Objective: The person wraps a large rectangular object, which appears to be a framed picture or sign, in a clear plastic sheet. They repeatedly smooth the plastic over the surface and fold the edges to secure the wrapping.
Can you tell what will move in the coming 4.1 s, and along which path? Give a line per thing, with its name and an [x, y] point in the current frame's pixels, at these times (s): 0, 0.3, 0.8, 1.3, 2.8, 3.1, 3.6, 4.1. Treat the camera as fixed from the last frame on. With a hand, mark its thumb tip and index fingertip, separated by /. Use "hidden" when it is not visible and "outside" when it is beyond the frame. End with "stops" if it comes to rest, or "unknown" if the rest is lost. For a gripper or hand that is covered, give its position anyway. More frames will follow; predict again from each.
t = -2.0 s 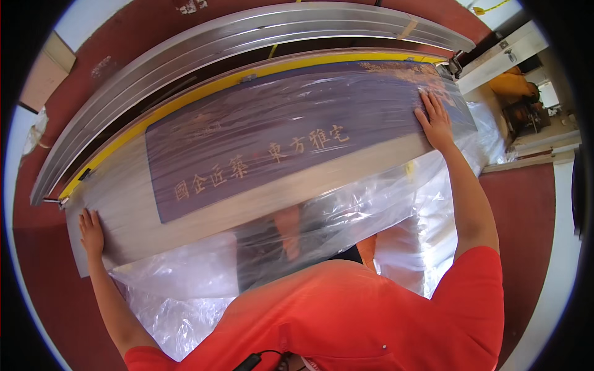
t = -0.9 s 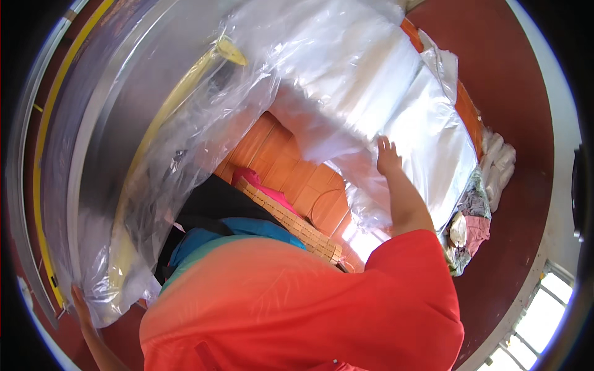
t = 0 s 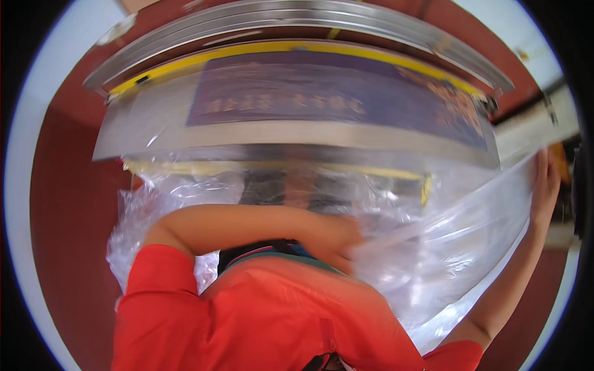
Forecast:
large translucent plastic sheet: [445, 237] [262, 153] [236, 168] [253, 168] [314, 178] [316, 170] [312, 172] [301, 148]
left hand: [346, 272]/[352, 257] [93, 130]/[91, 121] [114, 156]/[113, 156] [139, 123]/[134, 120] [101, 141]/[98, 144] [104, 138]/[101, 139] [74, 161]/[79, 156] [111, 100]/[110, 103]
right hand: [544, 151]/[536, 153] [404, 81]/[408, 101] [355, 97]/[367, 103] [376, 103]/[385, 110] [407, 132]/[424, 110] [398, 108]/[412, 89] [409, 93]/[415, 96] [431, 69]/[433, 77]

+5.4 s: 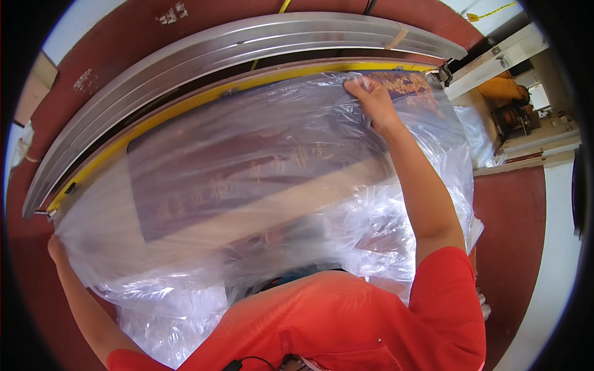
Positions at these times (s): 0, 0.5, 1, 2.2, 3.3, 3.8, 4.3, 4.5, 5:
large translucent plastic sheet: [265, 190] [296, 203] [302, 229] [211, 250] [250, 239] [293, 212] [292, 214] [293, 215] [274, 201]
left hand: [59, 229]/[58, 228] [329, 86]/[320, 87] [65, 292]/[68, 292] [72, 234]/[70, 236] [69, 226]/[68, 228] [67, 234]/[66, 237] [67, 255]/[65, 254] [61, 270]/[64, 265] [52, 240]/[53, 243]
right hand: [349, 83]/[348, 87] [338, 89]/[337, 95] [340, 180]/[333, 168] [180, 192]/[178, 185] [470, 193]/[466, 175] [426, 133]/[435, 118] [382, 137]/[388, 109] [388, 123]/[389, 113] [397, 94]/[396, 99]

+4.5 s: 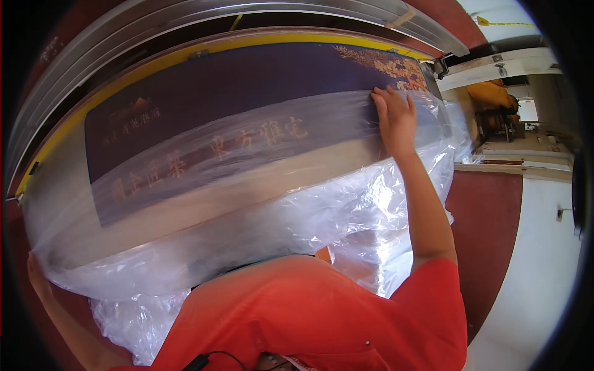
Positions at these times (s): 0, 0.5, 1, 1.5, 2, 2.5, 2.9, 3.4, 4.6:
large translucent plastic sheet: [260, 195] [240, 178] [225, 143] [225, 148] [222, 166] [286, 171] [264, 206] [253, 165] [159, 218]
left hand: [31, 255]/[34, 249] [22, 223]/[23, 226] [28, 168]/[31, 178] [32, 164]/[36, 163] [24, 222]/[23, 218] [290, 68]/[280, 79] [38, 262]/[38, 256] [25, 192]/[24, 195] [37, 194]/[37, 196]
right hand: [376, 105]/[379, 95] [392, 76]/[389, 82] [387, 41]/[388, 51] [395, 47]/[391, 54] [322, 62]/[320, 65] [313, 76]/[316, 78] [301, 149]/[300, 138] [414, 90]/[429, 65] [102, 292]/[99, 265]

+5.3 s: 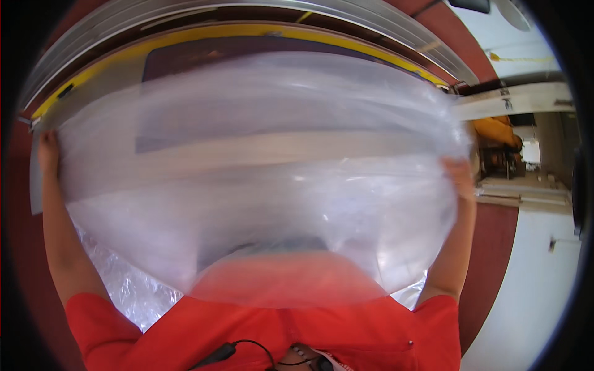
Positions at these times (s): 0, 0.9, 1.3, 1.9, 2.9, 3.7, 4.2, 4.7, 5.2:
large translucent plastic sheet: [269, 176] [292, 155] [292, 154] [267, 121] [260, 122] [327, 155] [335, 158] [269, 171] [379, 108]
left hand: [51, 131]/[48, 133] [45, 161]/[44, 165] [34, 172]/[35, 171] [45, 107]/[46, 113] [45, 100]/[48, 99] [334, 80]/[330, 70] [369, 76]/[363, 73] unknown
right hand: [446, 162]/[446, 162] [390, 97]/[407, 84] [408, 86]/[411, 87] [413, 62]/[415, 70] [423, 51]/[421, 58] [322, 153]/[339, 114] [359, 147]/[374, 124] [308, 119]/[313, 102] [539, 151]/[547, 149]

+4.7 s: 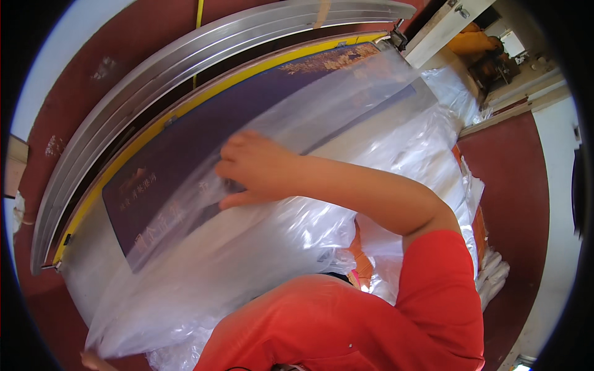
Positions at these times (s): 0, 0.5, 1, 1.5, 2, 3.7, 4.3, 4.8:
large translucent plastic sheet: [260, 218] [264, 157] [268, 259] [175, 262] [185, 266] [233, 241] [233, 234] [224, 227]
left hand: [80, 334]/[78, 334] [70, 227]/[72, 228] [75, 274]/[72, 276] [75, 270]/[73, 273] [73, 267]/[79, 269] [77, 276]/[78, 280] [76, 309]/[72, 301] [68, 287]/[70, 286]

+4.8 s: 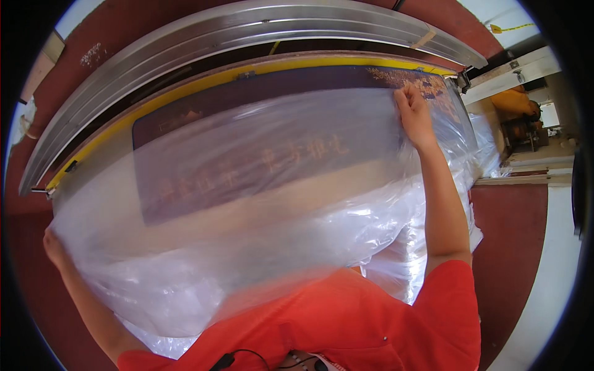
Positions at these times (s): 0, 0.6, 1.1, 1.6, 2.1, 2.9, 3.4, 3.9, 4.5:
large translucent plastic sheet: [260, 204] [248, 174] [250, 180] [261, 194] [250, 203] [215, 217] [230, 179] [225, 183] [210, 252]
left hand: [48, 228]/[51, 227] [54, 175]/[61, 181] [45, 188]/[50, 186] [166, 105]/[163, 100] [101, 207]/[98, 217] [68, 232]/[72, 231] [81, 144]/[82, 154] [75, 152]/[81, 149] [114, 306]/[115, 307]
right hand: [397, 93]/[395, 98] [405, 57]/[404, 64] [379, 53]/[380, 60] [327, 89]/[328, 94] [311, 194]/[314, 141] [339, 83]/[348, 85] [342, 48]/[347, 58] [358, 54]/[349, 56] [225, 160]/[228, 163]

